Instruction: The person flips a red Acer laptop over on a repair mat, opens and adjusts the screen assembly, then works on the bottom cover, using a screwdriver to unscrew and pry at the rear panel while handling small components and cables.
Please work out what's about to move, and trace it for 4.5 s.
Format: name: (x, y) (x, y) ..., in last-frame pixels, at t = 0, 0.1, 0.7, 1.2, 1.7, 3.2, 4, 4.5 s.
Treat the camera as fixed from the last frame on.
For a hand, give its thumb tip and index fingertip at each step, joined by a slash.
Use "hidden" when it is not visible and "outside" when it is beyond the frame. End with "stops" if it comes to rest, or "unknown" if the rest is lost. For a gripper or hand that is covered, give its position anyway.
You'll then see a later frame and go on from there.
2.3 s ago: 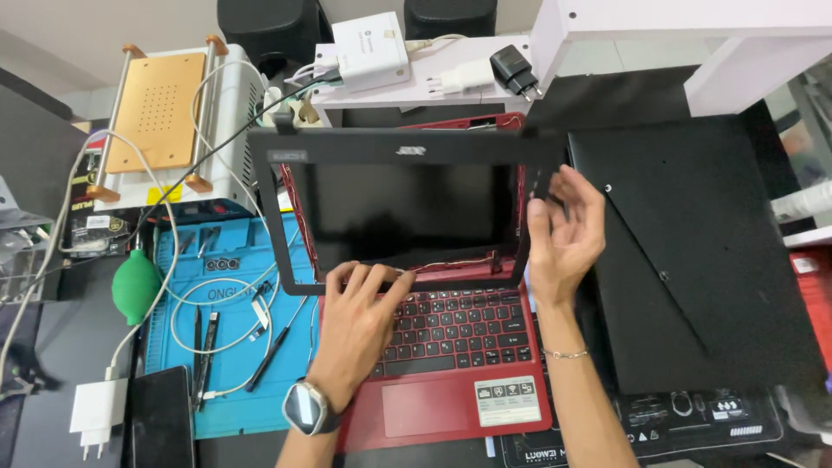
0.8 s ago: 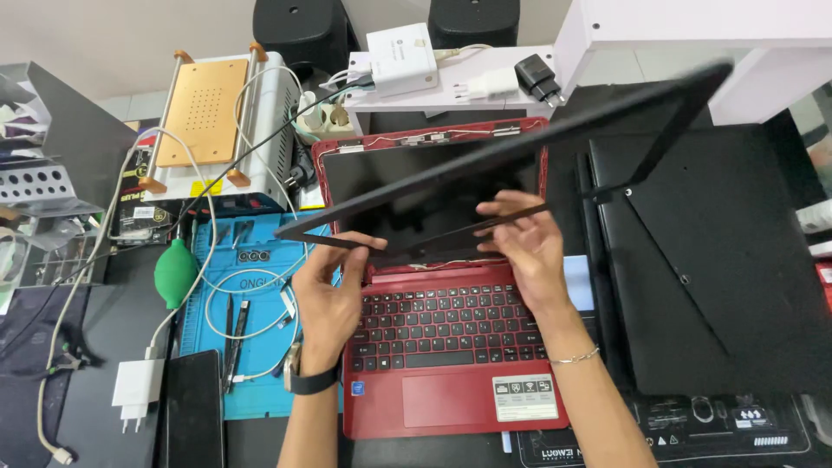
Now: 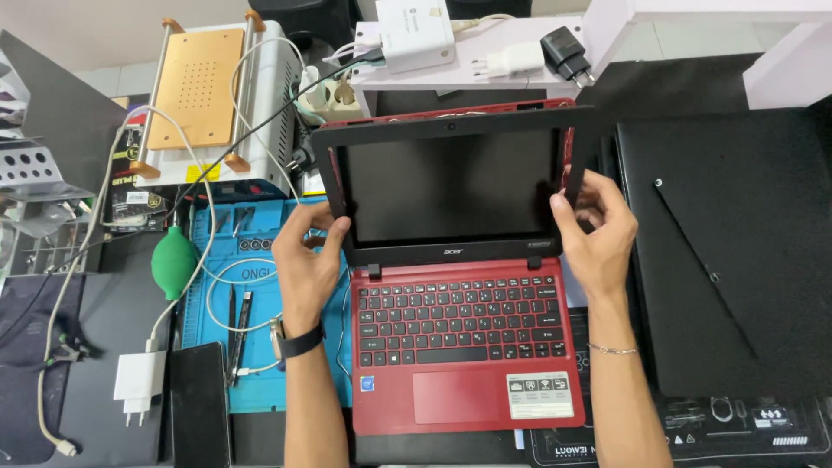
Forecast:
left hand: (347, 221)/(337, 209) (347, 222)/(336, 210) (353, 223)/(340, 209) (353, 219)/(331, 199) (372, 267)/(356, 219) (384, 275)/(363, 239) (358, 252)/(366, 242) (357, 251)/(355, 256)
right hand: (556, 199)/(569, 174) (560, 199)/(573, 173) (553, 209)/(583, 170) (541, 263)/(563, 202) (538, 267)/(554, 206) (535, 268)/(570, 207) (554, 233)/(551, 213) (555, 230)/(551, 214)

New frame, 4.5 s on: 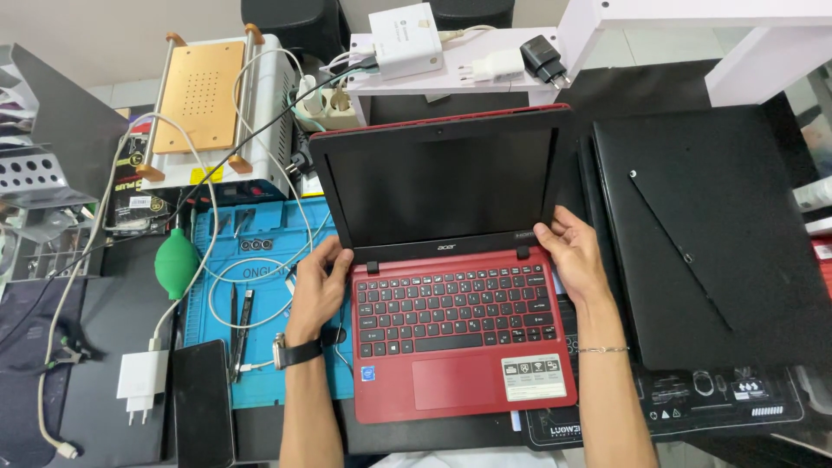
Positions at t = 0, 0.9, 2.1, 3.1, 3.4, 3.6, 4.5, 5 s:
black screen bezel: (442, 190) (440, 189) (432, 199) (436, 199) (436, 200) (439, 200) (445, 213) (440, 209)
left hand: (351, 252)/(349, 257) (326, 186)/(329, 183) (354, 153)/(356, 144) (325, 154)/(329, 154) (310, 179)/(318, 179) (325, 203)/(327, 203) (369, 267)/(361, 246) (413, 264)/(321, 228)
right hand: (537, 225)/(533, 212) (552, 159)/(546, 157) (450, 142)/(452, 136) (524, 139)/(528, 126) (535, 196)/(536, 173) (532, 216)/(532, 194) (513, 255)/(527, 229) (521, 253)/(521, 232)

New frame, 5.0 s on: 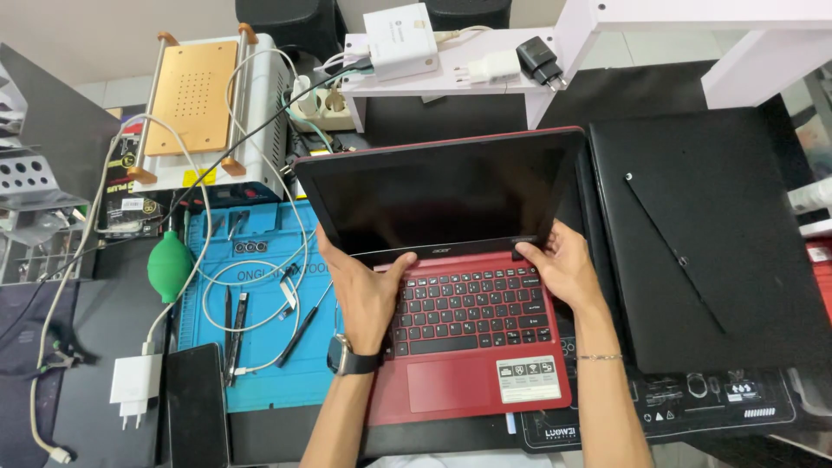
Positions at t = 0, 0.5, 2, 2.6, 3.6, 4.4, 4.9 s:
red Acer laptop: (446, 268) (449, 261) (445, 263) (447, 263) (456, 286) (468, 323) (468, 322)
black screen bezel: (439, 202) (443, 194) (436, 199) (440, 195) (454, 223) hidden hidden
left hand: (412, 256)/(320, 219) (444, 247)/(352, 223) (432, 245)/(407, 270) (369, 255)/(345, 248) (365, 264)/(359, 254) (358, 291)/(361, 256) (358, 290)/(361, 253)
right hand: (520, 246)/(520, 225) (526, 243)/(524, 213) (529, 251)/(533, 225) (508, 246)/(518, 231) (515, 247)/(526, 235) (530, 265)/(525, 238) (537, 266)/(540, 237)

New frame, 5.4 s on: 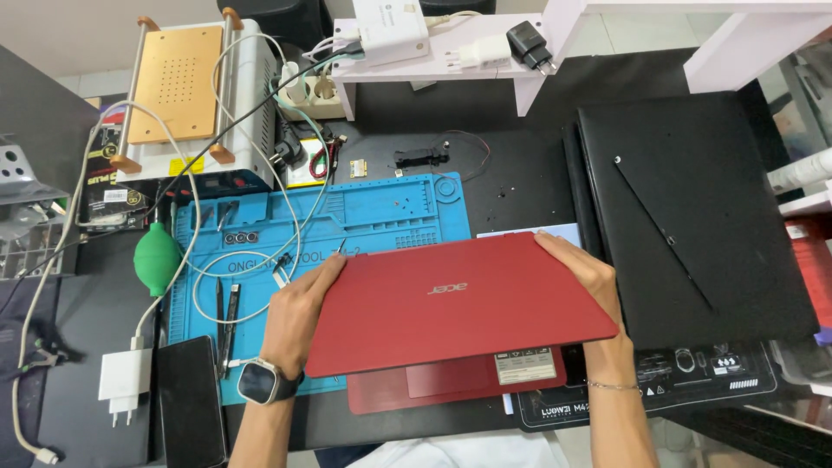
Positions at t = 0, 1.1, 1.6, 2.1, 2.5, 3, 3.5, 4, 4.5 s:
red Acer laptop: (458, 319) (451, 325) (375, 338) (259, 336) (452, 318) (463, 325) (437, 328) (449, 321) (449, 324)
thin white antenna wire: (327, 316) (327, 316) (327, 316) (327, 316) (327, 316) (327, 316) (555, 289) (563, 284) (564, 285)
left hand: (338, 294)/(343, 255) (367, 373)/(355, 339) (372, 440)/(360, 399) outside/(201, 443) (323, 375)/(335, 361) (345, 378)/(355, 369) (334, 399)/(338, 392) (362, 367)/(342, 389) (359, 368)/(335, 391)
right hand: (532, 264)/(536, 233) (549, 349)/(572, 307) (510, 438)/(451, 359) (457, 379)/(414, 330) (556, 327)/(548, 303) (547, 326)/(552, 309) (556, 336)/(556, 318) (542, 346)/(559, 323) (539, 345)/(556, 324)

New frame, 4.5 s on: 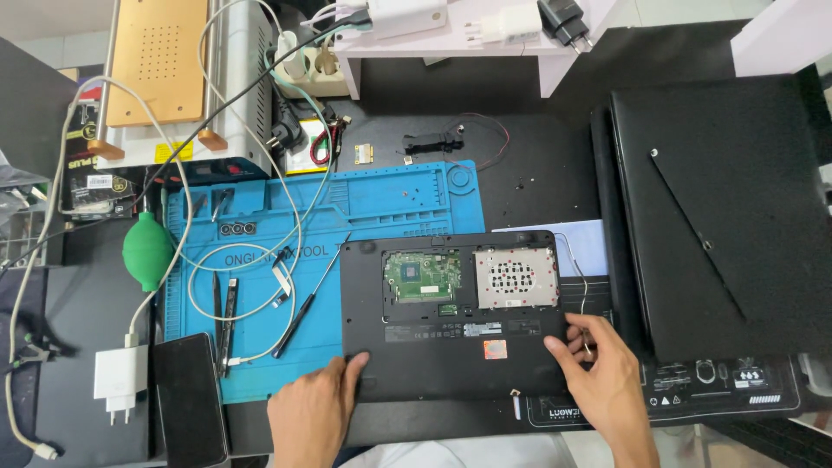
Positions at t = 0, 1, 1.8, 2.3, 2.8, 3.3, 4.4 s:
black laptop access cover: (740, 225) (740, 225) (740, 225) (740, 225) (740, 225) (740, 225) (467, 268)
black-handled screwdriver: (311, 298) (311, 298) (311, 298) (311, 298) (305, 291) (286, 295) (277, 293)
thin white antenna wire: (582, 283) (572, 278) (573, 269) (581, 270) (603, 272) stops
left hand: (360, 361)/(335, 383) (439, 291)/(439, 289) (435, 435)/(423, 435) (305, 310)/(293, 310) (288, 323)/(277, 325) (263, 331)/(256, 333) (262, 323)/(259, 323)
right hand: (549, 341)/(568, 319) (554, 335)/(566, 310) (554, 329)/(568, 305) (558, 330)/(571, 305) (553, 332)/(576, 301) (581, 339)/(608, 299) (488, 309)/(490, 237)

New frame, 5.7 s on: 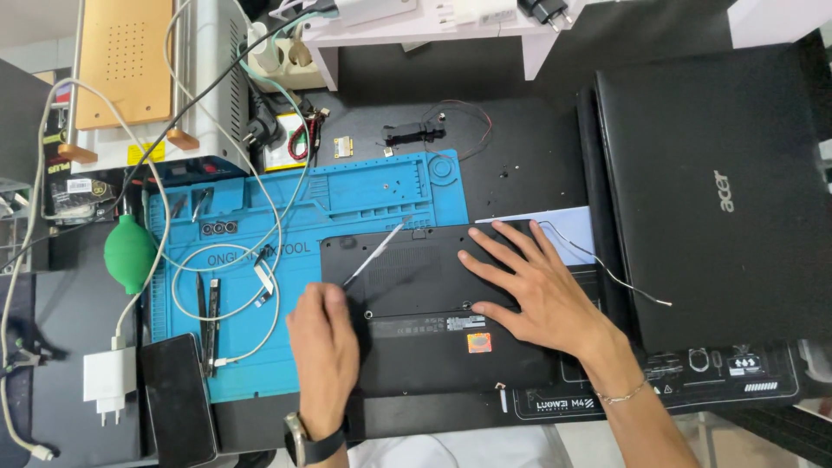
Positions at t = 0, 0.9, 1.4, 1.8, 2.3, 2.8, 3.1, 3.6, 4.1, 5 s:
black-handled screwdriver: (360, 269) (402, 234) (401, 234) (399, 235) (417, 253) (385, 244) (366, 212) (381, 208) stops
left hand: (336, 292)/(337, 295) (392, 273)/(381, 238) (395, 278)/(374, 240) (397, 282)/(379, 243) (394, 282)/(377, 241) (367, 264)/(345, 234) (371, 254)/(343, 236) (375, 250)/(353, 235) (377, 287)/(357, 237) (377, 272)/(352, 235)
right hand: (478, 311)/(464, 257) (516, 311)/(530, 239) (511, 292)/(515, 230) (506, 288)/(514, 232) (497, 298)/(512, 243) (461, 292)/(461, 242) (457, 291)/(457, 241) (419, 287)/(415, 237) (397, 289)/(403, 237) (383, 306)/(406, 233)

